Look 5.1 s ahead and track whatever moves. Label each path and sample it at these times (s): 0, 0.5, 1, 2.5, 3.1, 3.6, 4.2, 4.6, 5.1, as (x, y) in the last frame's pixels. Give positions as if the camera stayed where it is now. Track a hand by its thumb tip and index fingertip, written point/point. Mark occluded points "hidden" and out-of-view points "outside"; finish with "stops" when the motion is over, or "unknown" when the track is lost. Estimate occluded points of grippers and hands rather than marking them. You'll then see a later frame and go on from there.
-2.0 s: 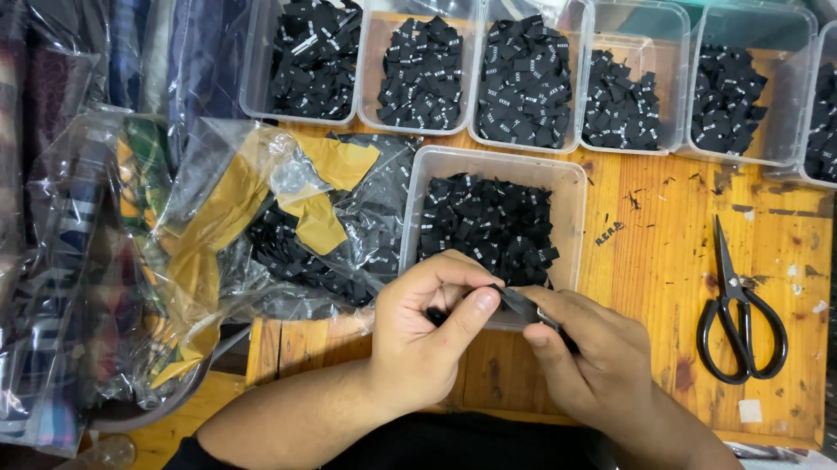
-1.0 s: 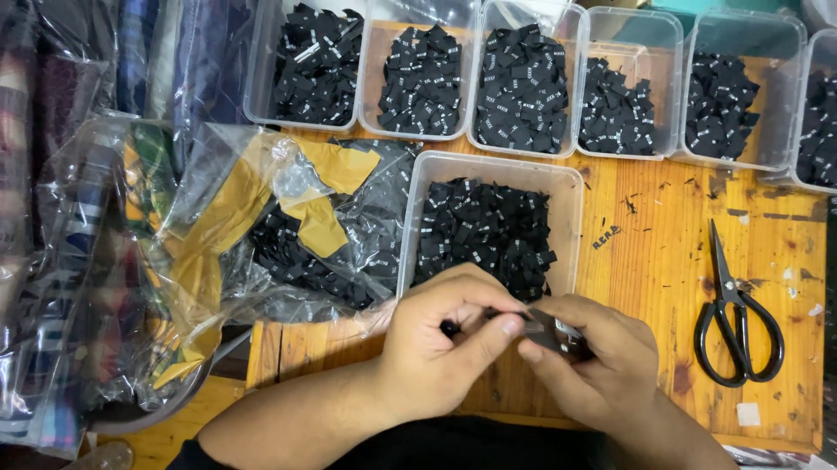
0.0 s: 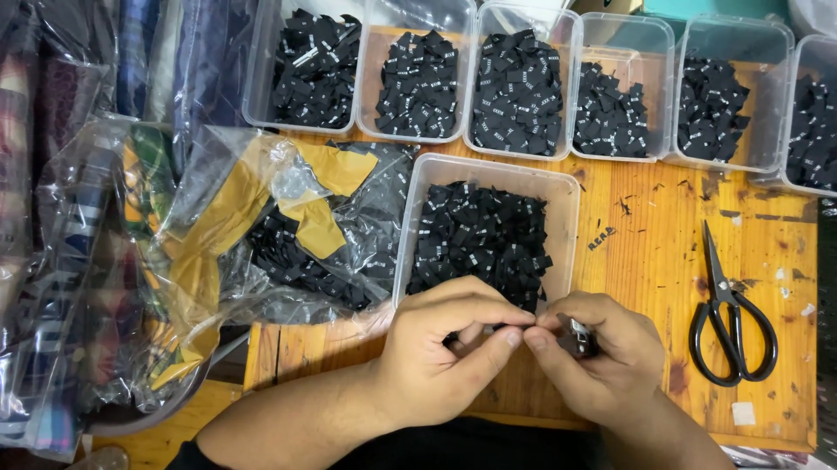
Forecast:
small black fabric label: (523, 326) (522, 323) (523, 323) (512, 313) (518, 321) stops
left hand: (520, 328)/(532, 316) (517, 320)/(530, 309) (517, 326)/(520, 310) (513, 332)/(513, 296) (516, 338)/(517, 308) (525, 341)/(522, 312) stops

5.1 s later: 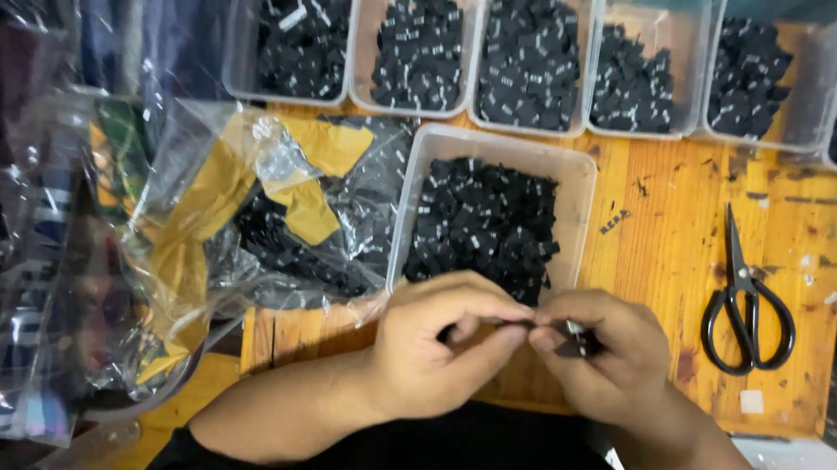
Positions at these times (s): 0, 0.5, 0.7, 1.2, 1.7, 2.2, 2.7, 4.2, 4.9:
small black thread snips: (577, 337) (566, 330) (558, 323) (555, 316) (546, 319) (541, 316) stops
small black fabric label: (528, 324) (493, 298) (484, 293) (496, 297) stops
small black fabric label: (446, 334) (423, 322) (420, 322) (424, 324) stops
left hand: (523, 329)/(530, 312) (484, 304)/(489, 299) (478, 303)/(476, 301) (490, 303)/(493, 300) (497, 310)/(498, 297) (493, 307)/(495, 299) stops
right hand: (536, 336)/(543, 318) (561, 352)/(541, 296) (546, 341)/(529, 291) (542, 336)/(528, 285) (534, 339)/(522, 285) (532, 335)/(519, 284) stops

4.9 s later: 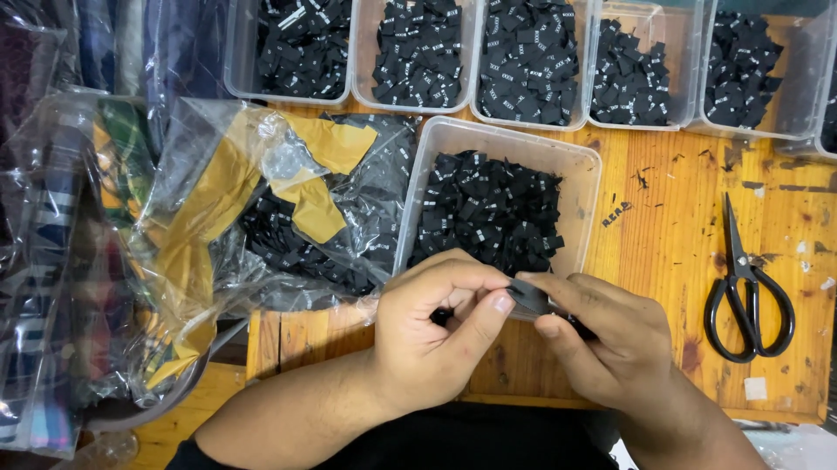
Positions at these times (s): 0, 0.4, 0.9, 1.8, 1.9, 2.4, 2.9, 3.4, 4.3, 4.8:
small black thread snips: (549, 303) (551, 303) (552, 303) (556, 306) (556, 306) (554, 307) (562, 300) (565, 298) (559, 302) (560, 304)
left hand: (502, 294)/(509, 289) (512, 299)/(519, 291) (512, 302)/(519, 293) (517, 303)/(524, 295) (516, 302)/(523, 294) (517, 300)/(518, 299) (508, 291)/(513, 287) stops
right hand: (540, 322)/(527, 277) (541, 324)/(527, 277) (543, 325)/(529, 278) (547, 326)/(531, 278) (547, 326)/(531, 280) (546, 321)/(529, 280) (552, 317)/(537, 273) (556, 311)/(538, 273) (548, 317)/(536, 275) (549, 320)/(532, 278)

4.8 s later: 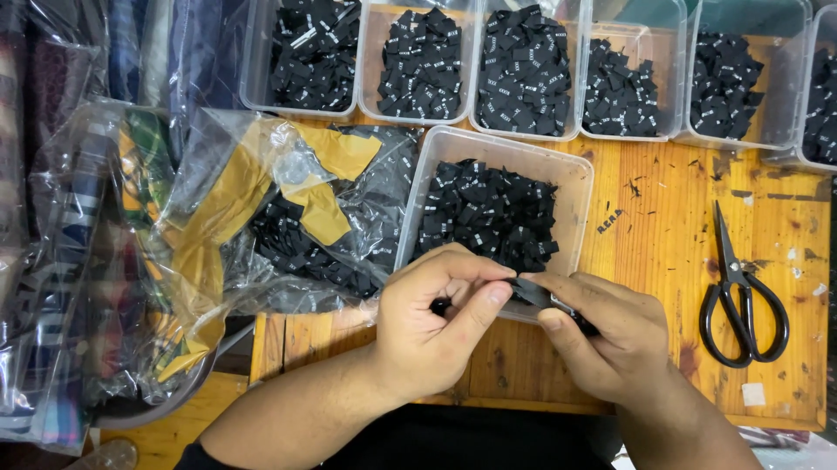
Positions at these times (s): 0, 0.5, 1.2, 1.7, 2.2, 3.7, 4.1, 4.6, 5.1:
small black thread snips: (553, 300) (551, 302) (552, 303) (554, 303) (554, 306) (600, 296) (626, 303) (636, 308) (591, 323)
small black fabric label: (511, 281) (509, 281) (509, 282) (513, 286) (516, 288) (542, 304) hidden hidden hidden
small black fabric label: (441, 305) (441, 306) (438, 307) (434, 306) (438, 307) (463, 326) (323, 218) (429, 249) (520, 276)
left hand: (501, 286)/(506, 274) (503, 286)/(508, 277) (500, 286)/(505, 277) (504, 291)/(509, 282) (510, 293)/(514, 285) (535, 318)/(535, 300) (368, 168)/(379, 176) (348, 87)/(316, 72) (515, 230)/(567, 222)
right hand: (543, 315)/(527, 277) (541, 314)/(525, 278) (545, 318)/(525, 285) (545, 317)/(523, 283) (544, 319)/(520, 285) (565, 294)/(562, 291) (620, 327)/(585, 258) (642, 339)/(597, 257) (540, 322)/(538, 299)

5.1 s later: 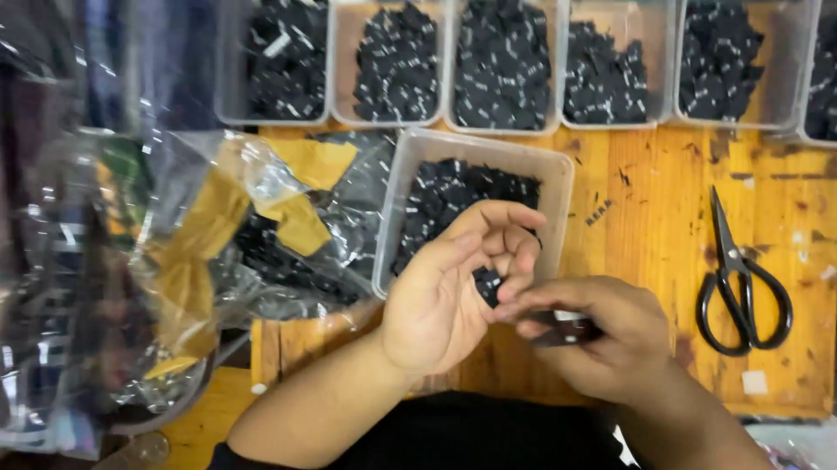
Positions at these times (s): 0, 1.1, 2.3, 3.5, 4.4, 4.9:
small black thread snips: (568, 326) (592, 278) (612, 281) (618, 284) (601, 291) (601, 293)
small black fabric label: hidden (540, 264) (555, 272) (554, 289) (546, 282) (545, 289)
small black fabric label: (488, 285) (502, 272) (475, 264) (482, 310) (478, 303) (486, 308)
left hand: (479, 239)/(536, 226) (541, 282)/(549, 239) (513, 268)/(533, 269) (554, 310)/(542, 306) (545, 293)/(538, 306) (550, 300)/(544, 303)
right hand: (517, 325)/(514, 303) (549, 279)/(552, 271) (570, 273)/(555, 259) (573, 278)/(572, 279) (560, 285)/(554, 279) (561, 288)/(555, 282)

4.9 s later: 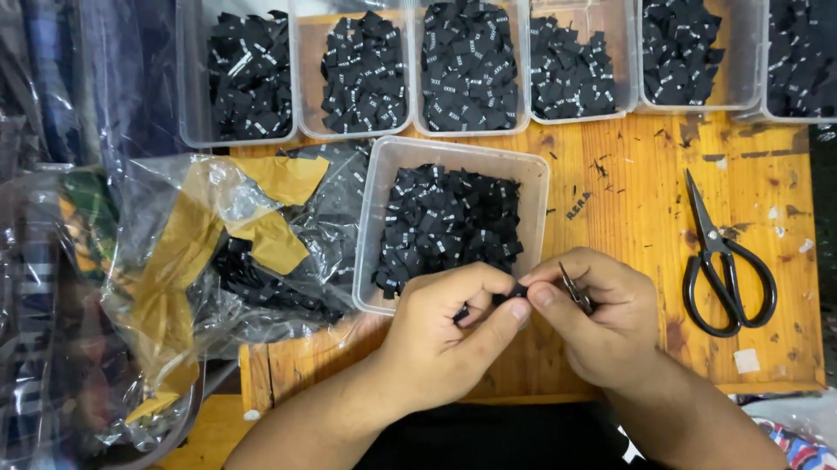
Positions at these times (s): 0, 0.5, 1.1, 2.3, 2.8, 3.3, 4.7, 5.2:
small black thread snips: (574, 290) (569, 290) (562, 287) (567, 290) (570, 290) (573, 291) (577, 308) (579, 298)
small black fabric label: (518, 291) (518, 288) (517, 295) (518, 295) (518, 295) (512, 303) (526, 318) hidden
small black fabric label: (460, 315) (456, 315) (466, 322) (465, 324) (465, 324) (458, 328) (453, 354) hidden
left hand: (521, 301)/(516, 305) (510, 298)/(516, 314) (521, 306)/(520, 313) (517, 309)/(511, 319) (519, 308)/(515, 318) (509, 312)/(510, 324) (515, 342)/(502, 350) (221, 121)/(227, 111)
right hand: (535, 288)/(529, 283) (534, 290)/(527, 284) (531, 287)/(529, 291) (534, 287)/(527, 283) (538, 287)/(530, 286) (539, 286)/(528, 286) (544, 309)/(534, 288) (558, 306)/(543, 260)

